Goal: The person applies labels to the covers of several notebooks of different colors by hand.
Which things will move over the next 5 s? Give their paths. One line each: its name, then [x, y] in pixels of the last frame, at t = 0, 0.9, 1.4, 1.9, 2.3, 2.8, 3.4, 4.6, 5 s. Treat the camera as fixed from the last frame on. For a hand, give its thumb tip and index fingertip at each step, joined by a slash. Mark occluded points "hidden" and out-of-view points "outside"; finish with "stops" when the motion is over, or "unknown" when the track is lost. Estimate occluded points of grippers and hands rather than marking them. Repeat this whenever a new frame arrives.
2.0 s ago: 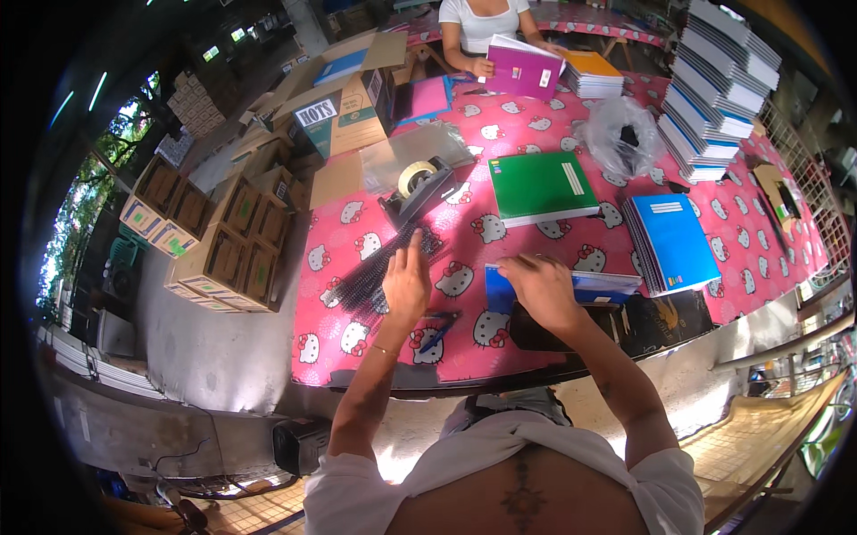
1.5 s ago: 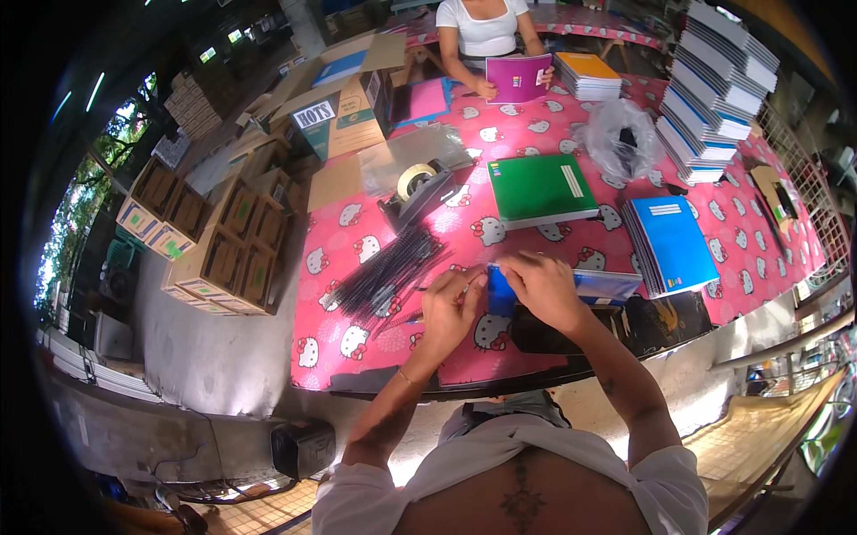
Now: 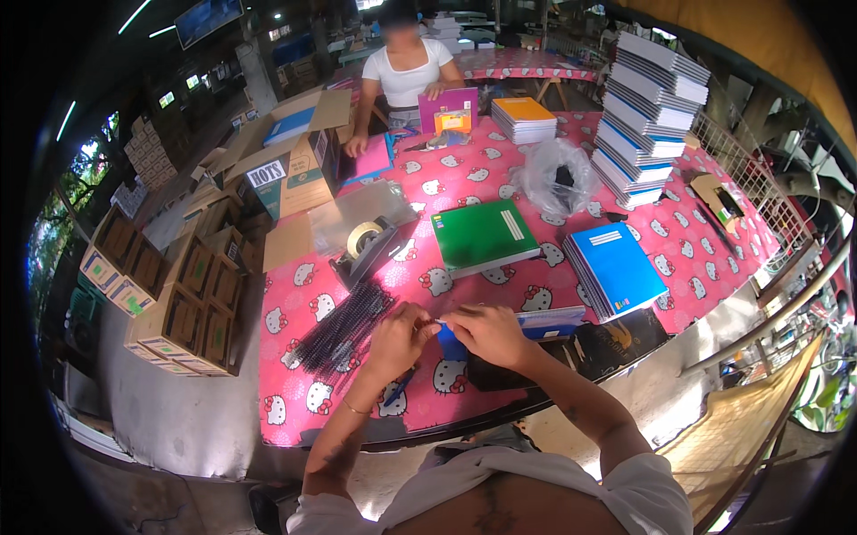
dark blue notebook: [520, 329] [521, 329] [519, 328] [500, 332] [512, 328] [505, 328] [508, 331] [504, 329] [499, 327]
black spiral binding coil: [402, 322] [406, 321] [406, 321] [417, 318] [427, 314] [431, 312] [438, 314] [449, 314] [448, 311]
left hand: [435, 324]/[423, 317] [443, 321]/[432, 319] [443, 323]/[430, 318] [448, 326]/[441, 316] [450, 324]/[442, 312] [472, 353]/[448, 315] [450, 345]/[436, 324] [459, 324]/[450, 312] [478, 340]/[440, 302]
right hand: [454, 327]/[449, 321] [457, 327]/[455, 320] [459, 324]/[456, 317] [477, 328]/[466, 317] [474, 324]/[468, 317] [476, 321]/[471, 312] [478, 324]/[473, 315] [502, 328]/[496, 311] [505, 322]/[497, 308]

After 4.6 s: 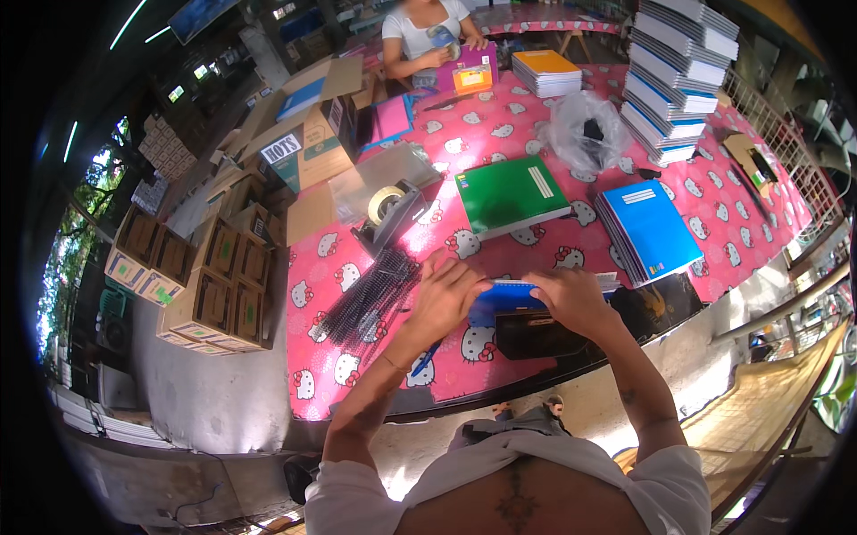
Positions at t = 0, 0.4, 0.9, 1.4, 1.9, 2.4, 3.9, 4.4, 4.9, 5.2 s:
dark blue notebook: [533, 296] [528, 293] [527, 292] [526, 301] [558, 295] [538, 292] [527, 290] [575, 290] [584, 315] [586, 319]
blue-handled pliers: [426, 357] [426, 357] [426, 357] [426, 357] [426, 357] [426, 357] [426, 357] [419, 348] [456, 345] [490, 318]
black spiral binding coil: [475, 281] [475, 276] [480, 275] [499, 291] [534, 285] [519, 274] [536, 270] [583, 284] [582, 291] [580, 297]
left hand: [486, 291]/[476, 278] [506, 307]/[466, 267] [511, 297]/[483, 252] [530, 349]/[516, 305] [520, 301]/[512, 279] [540, 317]/[521, 275] [607, 296]/[592, 244] [444, 352]/[430, 322] [443, 340]/[456, 330] [472, 310]/[491, 310]
right hand: [531, 294]/[524, 277] [534, 288]/[525, 274] [529, 288]/[521, 273] [528, 296]/[529, 249] [571, 304]/[559, 285] [569, 302]/[558, 282] [576, 305]/[570, 290] [571, 355]/[589, 331] [519, 313]/[519, 295] [516, 286]/[528, 283]

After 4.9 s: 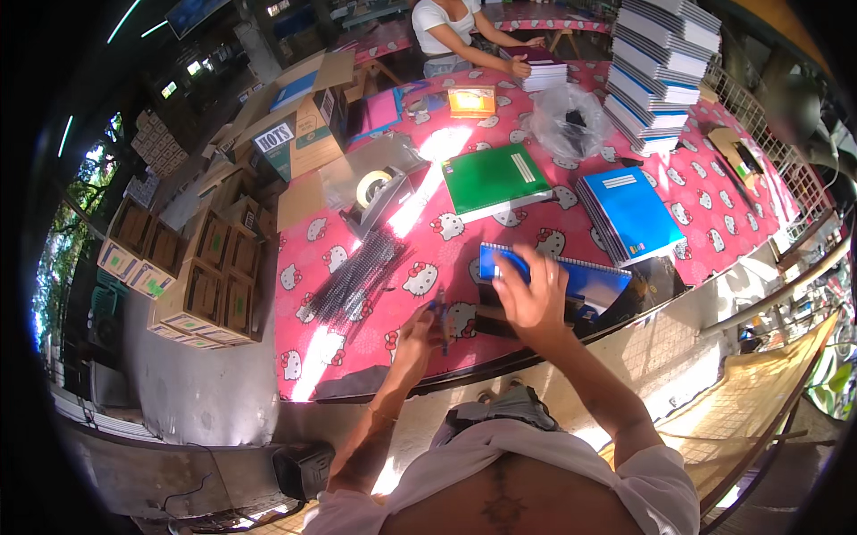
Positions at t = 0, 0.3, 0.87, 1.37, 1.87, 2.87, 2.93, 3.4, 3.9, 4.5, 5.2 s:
dark blue notebook: [562, 282] [565, 287] [543, 276] [639, 206] [647, 192] [631, 211] stops
green notebook: [495, 178] [495, 178] [495, 178] [495, 178] [495, 178] [493, 170] [511, 167] [585, 267] [531, 279] [533, 274] [539, 263]
blue-handled pliers: [438, 318] [470, 287] [422, 305] [419, 310] stops
black spiral binding coil: [560, 259] [559, 266] [546, 262] [653, 173] [613, 201] [604, 216] stops
black spiral binding coil: hidden hidden hidden hidden hidden hidden hidden hidden hidden [371, 270] [415, 272]
left hand: [426, 314]/[438, 306] [453, 281]/[472, 283] [430, 309]/[432, 290] [626, 176]/[633, 158] [627, 212]/[610, 184] [490, 197]/[492, 187] [497, 183]/[498, 175] [569, 237]/[580, 219] [513, 270]/[527, 249] [389, 274]/[381, 268] [441, 265]/[441, 252]
right hand: [499, 283]/[498, 265] [496, 257]/[507, 254] [537, 268]/[542, 252] [661, 198]/[662, 166] [669, 201]/[671, 184] [576, 266]/[580, 235] [574, 261]/[584, 227] [596, 297]/[602, 282] [566, 306]/[578, 277] [573, 277]/[608, 243] [470, 258]/[467, 249]

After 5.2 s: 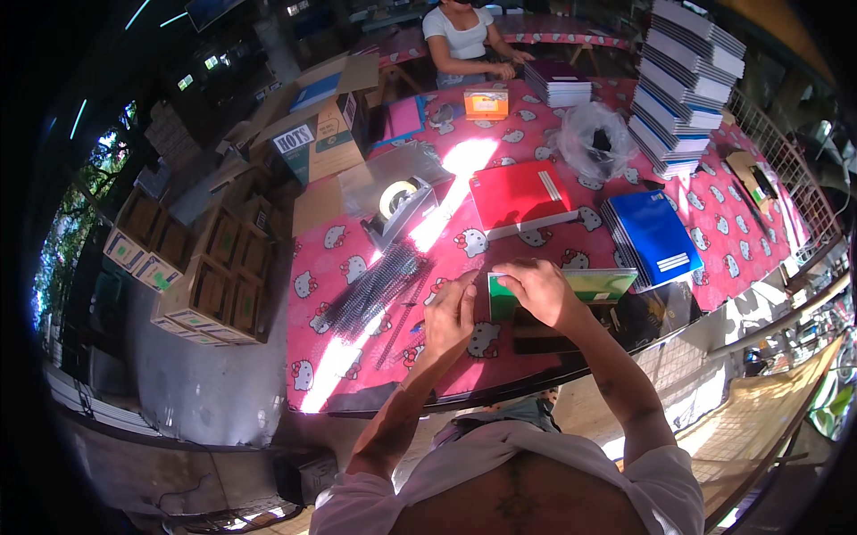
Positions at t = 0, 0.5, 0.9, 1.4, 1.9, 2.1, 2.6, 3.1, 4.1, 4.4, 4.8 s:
black spiral binding coil: [445, 292] [447, 291] [452, 290] [455, 279] [460, 274] [461, 274] [480, 267] [484, 267] [495, 268] [503, 269] [510, 271]
left hand: [473, 286]/[473, 272] [484, 285]/[480, 283] [483, 281]/[475, 283] [494, 284]/[488, 268] [493, 284]/[492, 262] [497, 280]/[494, 266] [508, 276]/[499, 264] [484, 254]/[476, 244] [533, 302]/[504, 260] [539, 330]/[518, 287] [545, 307]/[525, 259]
right hand: [502, 280]/[499, 271] [502, 278]/[502, 270] [501, 277]/[503, 270] [503, 283]/[502, 272] [509, 281]/[507, 272] [509, 281]/[507, 272] [555, 281]/[548, 269] [552, 279]/[544, 270] [549, 282]/[540, 271] [545, 281]/[538, 269] [544, 288]/[541, 251]

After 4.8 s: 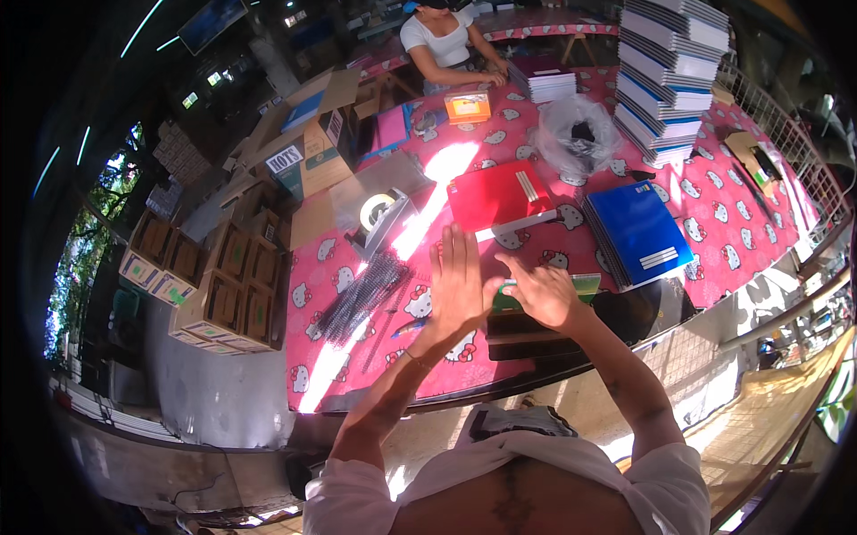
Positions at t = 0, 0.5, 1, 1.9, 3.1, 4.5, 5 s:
green notebook: [522, 292] [537, 294] [528, 297] [501, 290] [539, 299] [532, 292] [632, 240]
blue-handled pliers: [412, 326] [412, 326] [412, 326] [412, 326] [421, 323] [429, 332] [444, 336]
black spiral binding coil: [475, 277] [512, 282] [509, 279] [494, 271] [536, 282] [530, 276] [598, 252]
left hand: [514, 311]/[489, 265] [510, 290]/[501, 281] [514, 260]/[487, 214] [551, 338]/[548, 290] [455, 312]/[451, 313] [434, 340]/[436, 322] [439, 290]/[435, 273]
right hand: [508, 293]/[502, 256] [561, 301]/[556, 280] [558, 303]/[555, 294] [550, 309]/[548, 291] [499, 357]/[494, 339] [544, 287]/[541, 266] [663, 220]/[667, 212]

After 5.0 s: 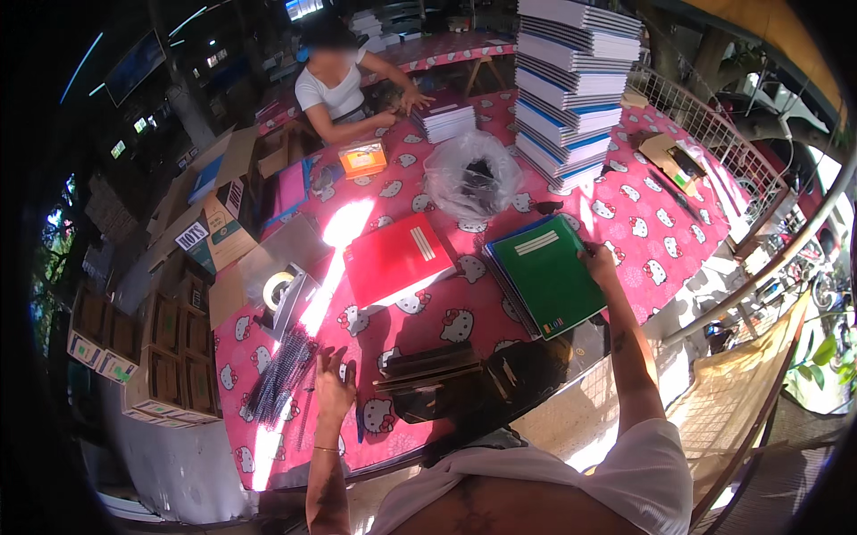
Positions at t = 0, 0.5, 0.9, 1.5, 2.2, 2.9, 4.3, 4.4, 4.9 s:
red notebook: [398, 259] [398, 259] [400, 257] [396, 252] [402, 248] [382, 249] [421, 365] [430, 361] [406, 380]
left hand: [351, 365]/[344, 349] [398, 312]/[395, 289] [404, 307]/[403, 284] [395, 278]/[398, 270] [401, 276]/[407, 261] [397, 272]/[396, 258] [372, 400]/[354, 380] [357, 387]/[343, 364] [322, 370]/[319, 360]
right hand: [578, 253]/[583, 243] [591, 272]/[624, 267] [570, 298]/[589, 307] [494, 321]/[499, 303] [458, 270]/[461, 256] [436, 238]/[436, 224] [460, 374]/[467, 351] [470, 371]/[476, 349] [363, 396]/[351, 375]

